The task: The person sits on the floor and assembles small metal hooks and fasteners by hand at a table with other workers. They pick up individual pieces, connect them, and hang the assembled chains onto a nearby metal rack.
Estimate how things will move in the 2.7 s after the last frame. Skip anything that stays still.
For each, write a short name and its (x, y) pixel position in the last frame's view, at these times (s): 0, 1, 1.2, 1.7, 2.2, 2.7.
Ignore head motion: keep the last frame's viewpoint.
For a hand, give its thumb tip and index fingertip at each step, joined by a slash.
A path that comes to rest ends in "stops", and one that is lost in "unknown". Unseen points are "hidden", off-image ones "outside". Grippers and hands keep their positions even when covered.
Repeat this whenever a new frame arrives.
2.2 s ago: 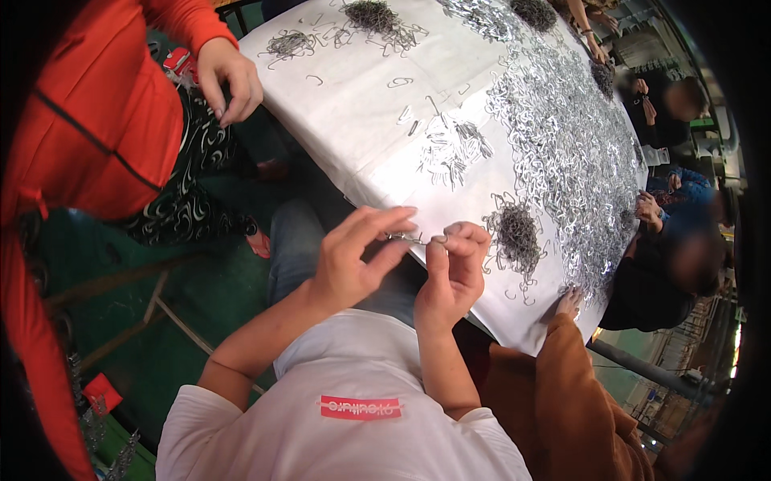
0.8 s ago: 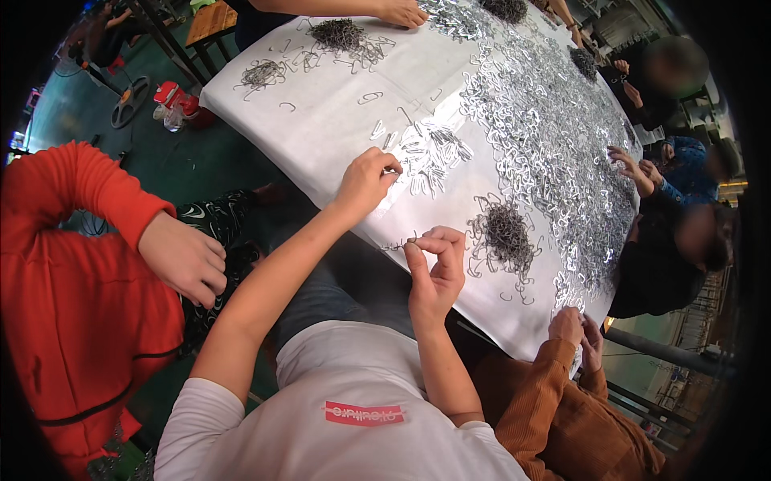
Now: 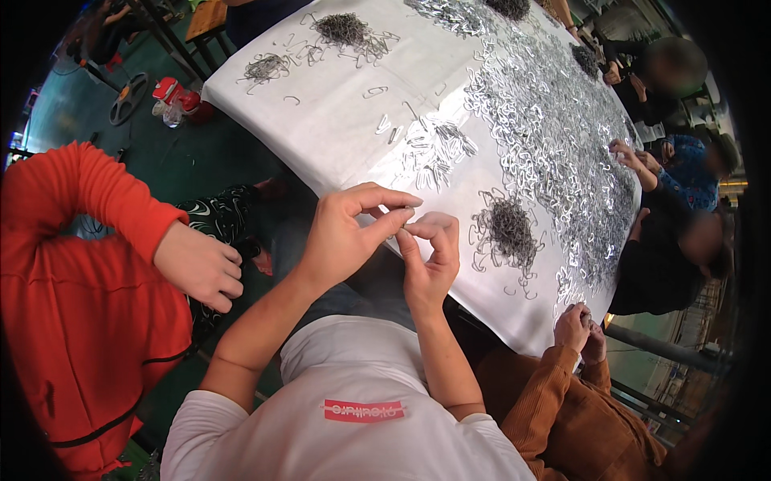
chain of metal hooks and clips: (401, 225) (353, 217) (348, 214) (330, 204) (322, 193) (300, 183)
left hand: (400, 215)/(411, 200) (351, 226)/(347, 198) (346, 223)/(339, 192) (326, 213)/(311, 178) (316, 205)/(293, 175) (294, 209)/(265, 185)
right hand: (398, 232)/(406, 229) (393, 118)/(396, 119) (380, 137)/(381, 138) (352, 199)/(358, 193) (333, 185)/(340, 180) (304, 179)/(314, 172)

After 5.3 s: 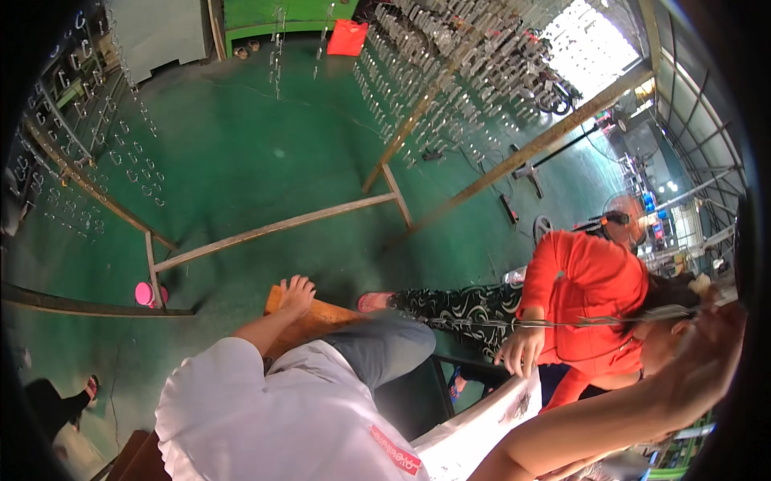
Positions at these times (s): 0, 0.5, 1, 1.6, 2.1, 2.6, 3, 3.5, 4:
chain of metal hooks and clips: hidden (414, 189) (359, 34) outside outside (294, 20) (294, 20) (294, 20) hidden
left hand: (313, 294)/(312, 286) (311, 303)/(307, 298) (318, 308)/(311, 305) (319, 308)/(312, 305) (321, 304)/(314, 302) (320, 313)/(313, 310) stops

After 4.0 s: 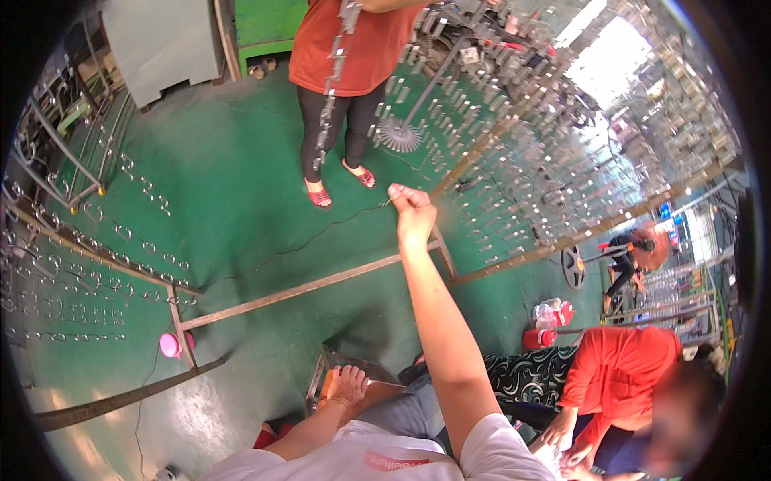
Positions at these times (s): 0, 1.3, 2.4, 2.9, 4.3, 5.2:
left hand: (366, 380)/(359, 377) outside outside outside outside outside
right hand: (390, 191)/(395, 189) outside outside outside outside outside

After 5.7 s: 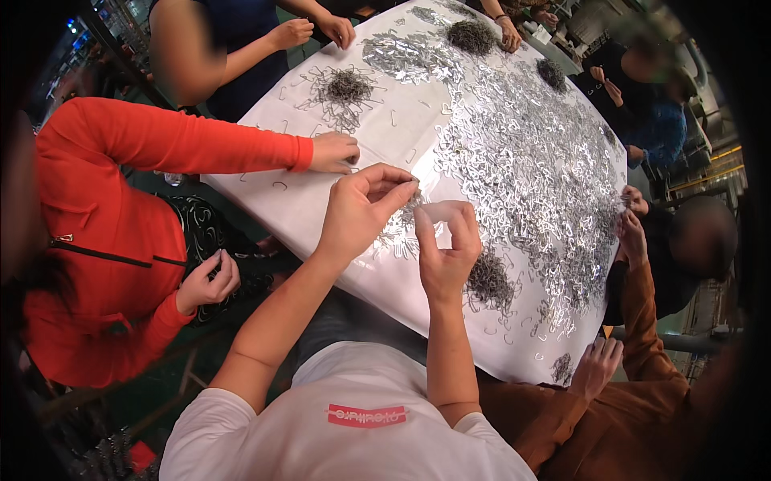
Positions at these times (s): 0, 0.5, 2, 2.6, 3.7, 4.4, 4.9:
chain of metal hooks and clips: (414, 204) (399, 175) (446, 233) (493, 235) (385, 175) (397, 197) (431, 224)
left hand: (410, 187)/(412, 181) (394, 184)/(393, 172) (410, 214)/(412, 200) (439, 229)/(435, 225) (378, 187)/(379, 173) (387, 206)/(389, 193) (416, 236)/(423, 213)
right hand: (416, 214)/(424, 212) (423, 182)/(424, 179) (471, 229)/(493, 223) (510, 230)/(532, 227) (407, 135)/(410, 138) (423, 170)/(415, 172) (444, 219)/(443, 212)

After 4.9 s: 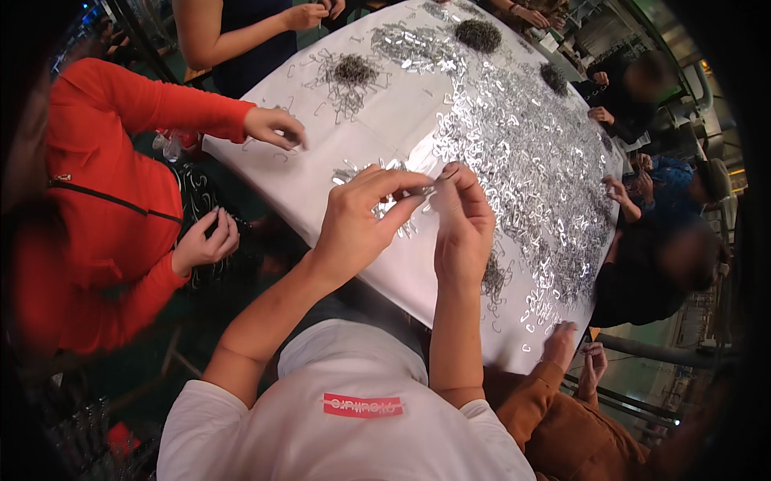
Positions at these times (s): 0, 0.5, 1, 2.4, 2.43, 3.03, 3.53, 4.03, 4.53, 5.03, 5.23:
chain of metal hooks and clips: (429, 189) (447, 207) (407, 177) (369, 288) (369, 292) (357, 301) (349, 307) (369, 294) (377, 292) (367, 284) (365, 285)
left hand: (413, 200)/(422, 178) (361, 214)/(360, 210) (395, 148)/(396, 142) (360, 296)/(361, 286) (361, 298)/(362, 288) (351, 326)/(351, 318) (347, 312)/(346, 303) (359, 297)/(358, 284) (386, 207)/(381, 197) (382, 212)/(384, 205) (378, 249)/(380, 243)
right hand: (442, 184)/(441, 177) (464, 199)/(470, 197) (412, 183)/(415, 180) (399, 152)/(402, 145) (406, 146)/(408, 141) (395, 130)/(400, 128) (371, 279)/(371, 276) (375, 294)/(377, 291) (379, 294)/(383, 291) (375, 288)/(378, 284) (371, 288)/(374, 282)

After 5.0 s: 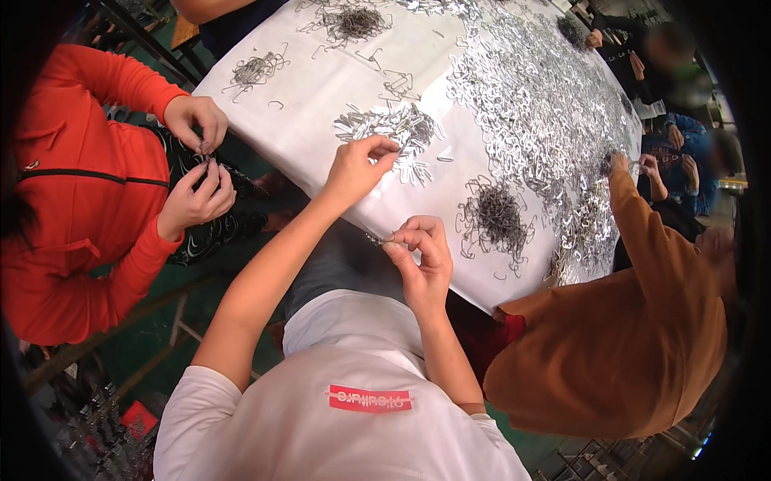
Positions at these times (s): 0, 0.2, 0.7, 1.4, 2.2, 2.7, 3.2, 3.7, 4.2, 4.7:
chain of metal hooks and clips: (377, 239) (374, 240) (373, 225) (370, 231) (384, 237) (387, 234) (397, 231) (392, 223) (384, 212) (380, 227)
left hand: (392, 158)/(394, 150) (389, 199)/(391, 192) (366, 226)/(368, 216) (362, 237)/(362, 228) (374, 242)/(377, 230) (382, 238)/(382, 225) (386, 180)/(388, 167) (397, 202)/(397, 191) (378, 219)/(377, 208) (374, 231)/(373, 221)
right hand: (387, 245)/(389, 240) (382, 244)/(385, 237) (372, 239)/(378, 229) (385, 100)/(391, 99) (400, 233)/(402, 231) (402, 230)/(406, 227) (405, 230)/(412, 228) (396, 224)/(401, 222) (423, 146)/(427, 141) (418, 87)/(423, 90)

